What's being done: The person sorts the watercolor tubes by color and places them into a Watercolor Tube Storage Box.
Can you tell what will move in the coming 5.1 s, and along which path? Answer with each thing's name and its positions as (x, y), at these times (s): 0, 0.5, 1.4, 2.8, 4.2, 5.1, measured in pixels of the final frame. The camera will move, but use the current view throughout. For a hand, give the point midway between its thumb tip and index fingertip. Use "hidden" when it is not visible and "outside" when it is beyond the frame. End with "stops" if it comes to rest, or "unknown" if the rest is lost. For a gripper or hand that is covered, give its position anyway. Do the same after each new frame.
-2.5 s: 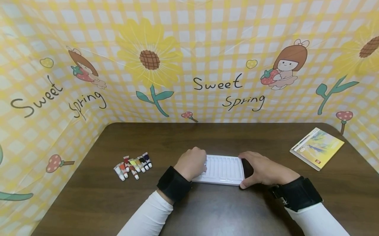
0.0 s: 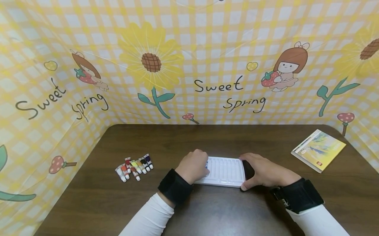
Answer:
dark purple watercolor tube: (149, 161) (149, 161) (149, 161) (157, 155) (159, 154) (161, 152)
left hand: (200, 166) (195, 160) (146, 157) (151, 155) stops

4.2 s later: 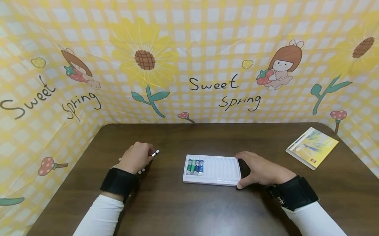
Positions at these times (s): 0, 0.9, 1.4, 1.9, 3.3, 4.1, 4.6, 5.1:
dark purple watercolor tube: (154, 154) (155, 152) (161, 152) (176, 155) (205, 159) hidden hidden hidden
left hand: (148, 155) (149, 154) (153, 153) (171, 157) (199, 162) (200, 165) stops

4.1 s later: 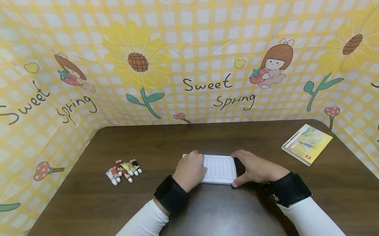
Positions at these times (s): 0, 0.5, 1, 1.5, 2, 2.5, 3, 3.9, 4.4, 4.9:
left hand: (197, 165) (195, 165) (197, 167) (197, 168) (197, 167) (197, 167) (189, 157) (138, 156) (136, 160) (136, 161)

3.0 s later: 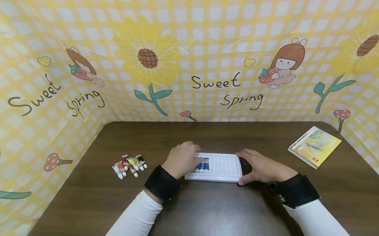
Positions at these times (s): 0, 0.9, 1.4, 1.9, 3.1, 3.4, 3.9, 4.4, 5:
black watercolor tube: (142, 161) (142, 161) (142, 161) (142, 163) (150, 159) (152, 157) stops
left hand: (195, 155) (145, 152) (142, 156) (142, 156) (145, 158) (146, 157) (146, 155) (148, 156) (150, 158)

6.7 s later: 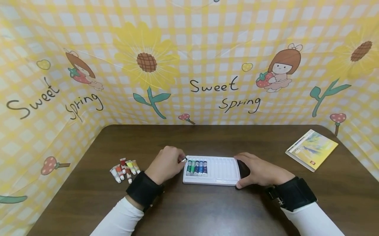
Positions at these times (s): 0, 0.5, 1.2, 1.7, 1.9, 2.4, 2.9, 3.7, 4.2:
black watercolor tube: (184, 160) (205, 162) hidden hidden hidden hidden hidden (208, 168) (208, 168)
left hand: (180, 160) (197, 165) (206, 163) (204, 166) (204, 167) (203, 168) (203, 166) (196, 160) (152, 158)

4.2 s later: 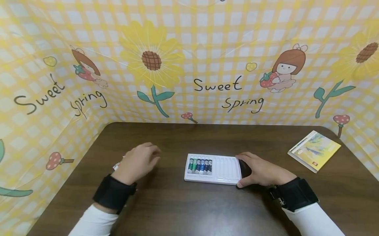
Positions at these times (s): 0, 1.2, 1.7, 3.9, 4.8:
white watercolor tube: hidden (121, 174) (122, 174) (124, 174) (162, 160)
left hand: (154, 155) (114, 173) (116, 174) (119, 175) (157, 162)

